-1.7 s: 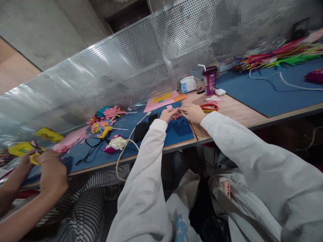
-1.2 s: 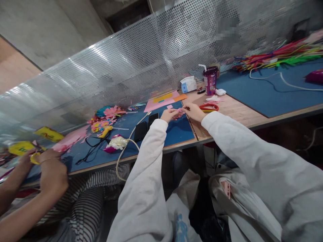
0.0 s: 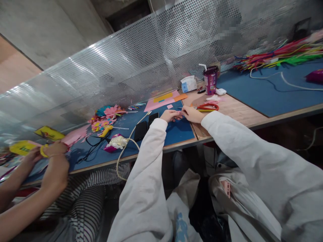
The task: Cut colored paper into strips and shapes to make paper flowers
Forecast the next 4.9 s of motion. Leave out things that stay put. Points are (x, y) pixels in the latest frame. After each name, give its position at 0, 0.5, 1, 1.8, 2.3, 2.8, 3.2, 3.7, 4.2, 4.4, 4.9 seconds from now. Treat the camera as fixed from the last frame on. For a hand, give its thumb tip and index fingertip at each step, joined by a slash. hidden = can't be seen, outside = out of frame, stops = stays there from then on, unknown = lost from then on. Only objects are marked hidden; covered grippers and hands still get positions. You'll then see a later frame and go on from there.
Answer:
left hand: (181, 114)/(181, 115) (182, 115)/(181, 116) (183, 115)/(181, 116) (180, 107)/(183, 115) (180, 109)/(182, 113) (179, 108)/(181, 111) (179, 108)/(180, 111) (180, 107)/(182, 110) (182, 110)/(182, 110) (181, 109)/(182, 110) (180, 108)/(182, 109)

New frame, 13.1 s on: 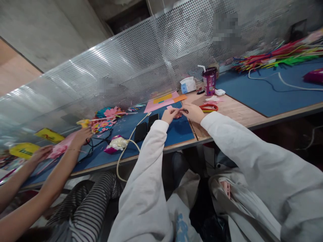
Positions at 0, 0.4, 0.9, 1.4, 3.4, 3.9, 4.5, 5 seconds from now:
small pink paper strip: (180, 110) (180, 110) (179, 110) (179, 110) (162, 115) (163, 114) (159, 111) (159, 111)
left hand: (181, 109)/(180, 112) (181, 110)/(180, 111) (180, 110)/(180, 112) (180, 111)/(180, 113) (161, 112)/(161, 115) (162, 112)/(163, 114) (162, 111)/(163, 111) (160, 109)/(162, 111)
right hand: (181, 111)/(180, 111) (181, 111)/(179, 112) (181, 110)/(180, 112) (183, 110)/(182, 113) (166, 110)/(168, 108) unknown

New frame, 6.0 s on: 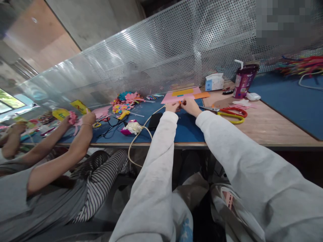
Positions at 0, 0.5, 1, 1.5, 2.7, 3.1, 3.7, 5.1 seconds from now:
small pink paper strip: (179, 102) (181, 101) (182, 100) (183, 100) (182, 109) hidden hidden hidden
pink paper flower: (194, 113) (194, 113) (194, 113) (194, 113) (194, 113) (194, 113) (195, 113) (210, 100)
small orange paper piece: (181, 104) (181, 104) (181, 105) (181, 104) (193, 102) (188, 107) (194, 112) (209, 104)
left hand: (180, 103)/(181, 104) (180, 103)/(181, 102) (180, 103)/(181, 100) (180, 103)/(182, 100) (182, 105)/(182, 106) (185, 110)/(185, 110) (190, 113)/(190, 113) (198, 106)/(201, 106)
right hand: (182, 105)/(182, 105) (179, 102)/(183, 104) (178, 101)/(181, 104) (178, 101)/(181, 103) (193, 102)/(194, 102) (189, 106)/(189, 104) (195, 112)/(196, 113) (212, 104)/(210, 99)

